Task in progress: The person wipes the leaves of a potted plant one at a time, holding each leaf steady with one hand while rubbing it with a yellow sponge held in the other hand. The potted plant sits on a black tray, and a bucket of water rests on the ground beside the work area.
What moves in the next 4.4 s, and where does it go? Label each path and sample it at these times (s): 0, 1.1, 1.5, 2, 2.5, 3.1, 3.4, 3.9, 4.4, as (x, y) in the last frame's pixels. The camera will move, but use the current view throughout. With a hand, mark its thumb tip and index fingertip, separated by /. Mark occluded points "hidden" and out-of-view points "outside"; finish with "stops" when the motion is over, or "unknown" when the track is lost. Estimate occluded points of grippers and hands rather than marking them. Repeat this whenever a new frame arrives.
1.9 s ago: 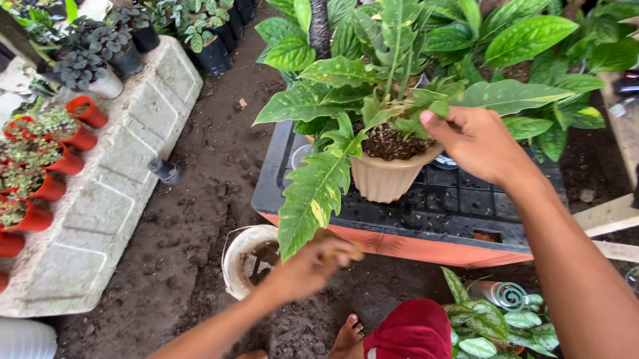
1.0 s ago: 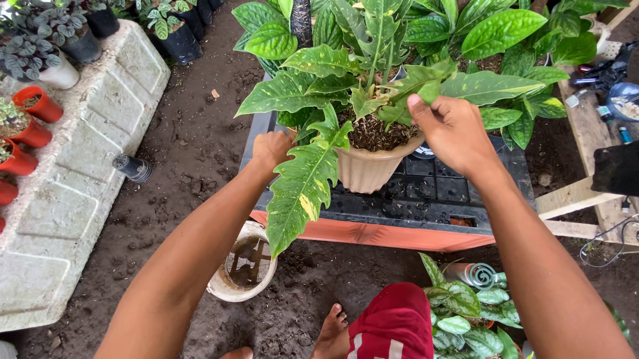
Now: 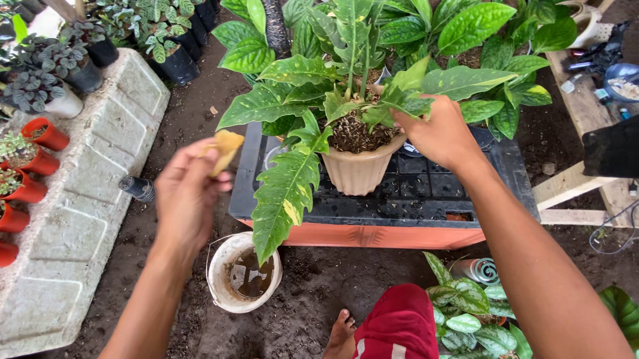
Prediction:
yellow sponge: (225, 150) hidden hidden hidden hidden hidden hidden (376, 130) (393, 142)
left hand: (212, 152)/(218, 143) (380, 136)/(395, 110) (372, 140)/(382, 124) (361, 144)/(357, 140) (369, 136)/(382, 115) (394, 137)/(401, 108) (373, 137)/(381, 123) (391, 123)/(382, 114) (405, 142)/(400, 126)
right hand: (395, 111)/(393, 102) (406, 93)/(393, 98) (407, 96)/(401, 113) (401, 96)/(394, 113) (404, 97)/(392, 105) (423, 102)/(404, 105) (429, 107)/(408, 115) (425, 123)/(406, 121) (417, 131)/(402, 139)

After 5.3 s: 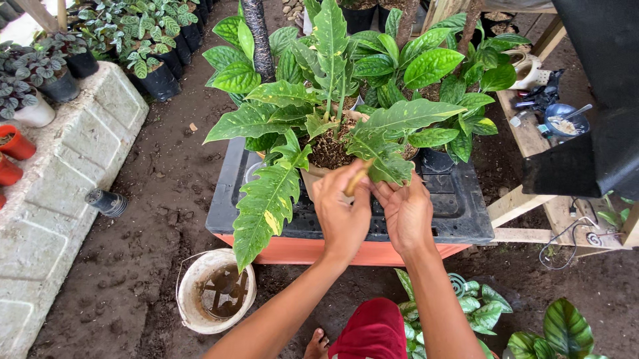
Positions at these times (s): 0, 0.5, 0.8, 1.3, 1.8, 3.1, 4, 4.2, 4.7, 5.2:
yellow sponge: (357, 178) (378, 184) (388, 197) (351, 171) (376, 186) (336, 172) (334, 147) (343, 146) (334, 149) (332, 151)
left hand: (363, 182)/(361, 163) (382, 187)/(385, 170) (384, 206)/(398, 185) (360, 170)/(353, 158) (379, 190)/(381, 172) (339, 173)/(336, 169) (340, 150)/(337, 156) (344, 141)/(348, 143) (342, 151)/(335, 144) (335, 153)/(332, 144)
right hand: (413, 168)/(388, 161) (410, 169)/(388, 165) (414, 167)/(391, 156) (405, 160)/(382, 153) (409, 158)/(390, 156) (383, 198)/(384, 175) (356, 141)/(363, 136) (357, 139)/(364, 143) (366, 130)/(365, 148) (371, 129)/(361, 143)

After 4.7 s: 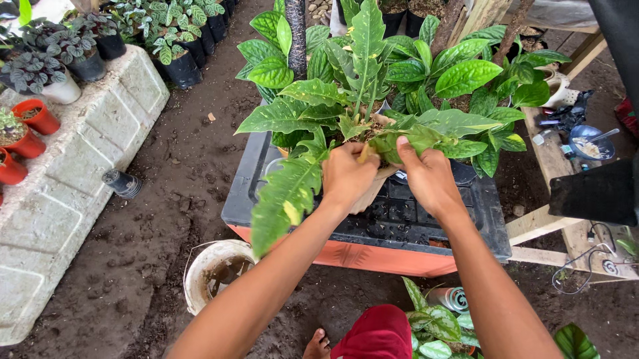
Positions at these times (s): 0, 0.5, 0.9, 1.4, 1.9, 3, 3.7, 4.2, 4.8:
yellow sponge: (364, 154) (363, 156) (365, 159) (371, 159) (391, 167) (364, 164) (380, 156) (366, 169) (388, 158)
left hand: (373, 156)/(365, 149) (367, 158)/(363, 149) (370, 160)/(364, 152) (381, 159)/(376, 144) (402, 170)/(394, 150) (371, 166)/(361, 159) (390, 159)/(382, 150) (370, 167)/(363, 167) (389, 156)/(385, 150)
right hand: (402, 138)/(396, 156) (408, 137)/(392, 151) (410, 136)/(393, 148) (411, 139)/(393, 150) (412, 144)/(395, 166) (426, 138)/(401, 143) (414, 138)/(392, 138) (405, 158)/(389, 145) (409, 131)/(399, 140)

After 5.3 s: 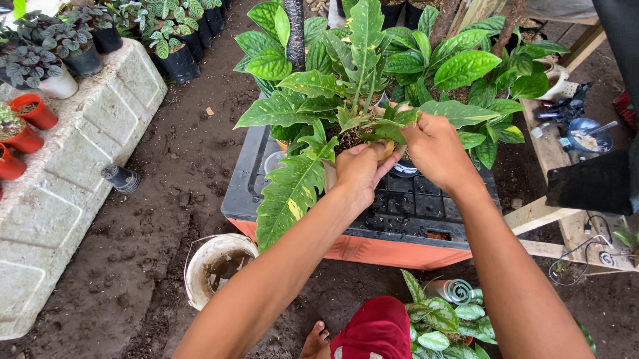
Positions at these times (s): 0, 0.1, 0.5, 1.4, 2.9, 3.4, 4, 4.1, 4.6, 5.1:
yellow sponge: (384, 149) (385, 147) (374, 158) (393, 167) (377, 154) (379, 154) (387, 180) (391, 186) (392, 217) (354, 237)
left hand: (386, 144)/(390, 140) (386, 144)/(385, 141) (381, 165)/(363, 156) (398, 172)/(399, 145) (364, 163)/(377, 146) (368, 160)/(381, 151) (366, 192)/(388, 180) (370, 198)/(391, 187) (370, 231)/(389, 221) (350, 243)/(361, 225)
right hand: (406, 122)/(394, 111) (406, 121)/(393, 112) (413, 128)/(398, 125) (423, 150)/(406, 149) (382, 196)/(389, 178) (380, 197)/(382, 181) (406, 195)/(388, 179) (418, 190)/(390, 182) (426, 189)/(386, 186) (385, 202)/(380, 177)

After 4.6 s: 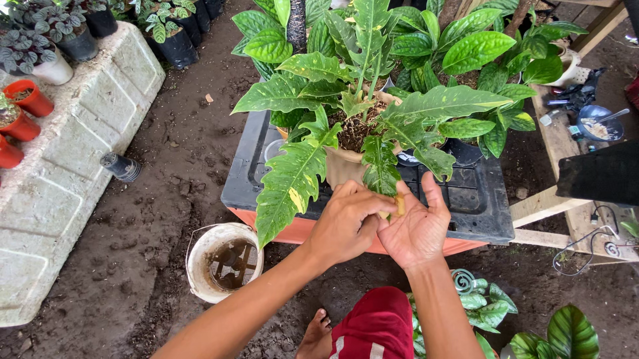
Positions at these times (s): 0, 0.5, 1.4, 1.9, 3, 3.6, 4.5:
yellow sponge: (396, 205) (357, 226) hidden hidden (310, 158) (346, 152) (379, 146)
left hand: (373, 220)/(393, 209) (353, 232)/(364, 214) (281, 163)/(276, 152) (283, 159)/(284, 144) (312, 176)/(323, 153) (378, 135)/(386, 126) (367, 156)/(380, 148)
right hand: (432, 177)/(390, 174) (389, 189)/(384, 165) (403, 218)/(392, 206) (402, 218)/(388, 207) (402, 155)/(391, 152) (385, 172)/(385, 155) (388, 181)/(393, 154)

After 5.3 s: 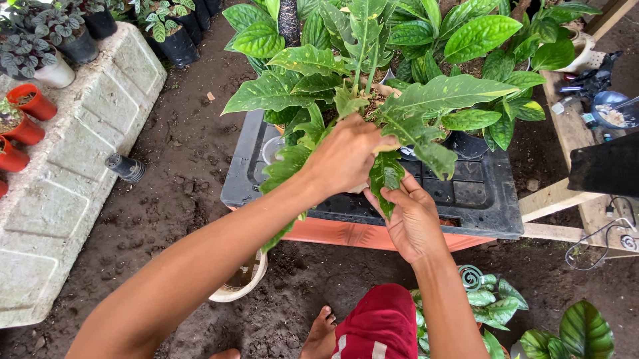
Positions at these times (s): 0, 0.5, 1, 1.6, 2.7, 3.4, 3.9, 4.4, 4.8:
yellow sponge: (386, 146) (383, 178) (390, 189) (380, 185) (377, 221) (327, 195) (329, 194) (330, 197) (326, 198)
left hand: (365, 158)/(393, 143) (361, 183)/(392, 181) (359, 203)/(388, 195) (354, 194)/(379, 181) (354, 226)/(369, 221) (317, 197)/(320, 184) (323, 201)/(324, 191) (325, 203)/(325, 192) (318, 201)/(319, 190)
right hand: (383, 191)/(382, 162) (387, 205)/(386, 166) (410, 189)/(394, 168) (391, 191)/(387, 161) (415, 178)/(381, 163) (397, 184)/(393, 170) (396, 143)/(386, 141) (395, 146)/(388, 143) (391, 147)/(381, 140)

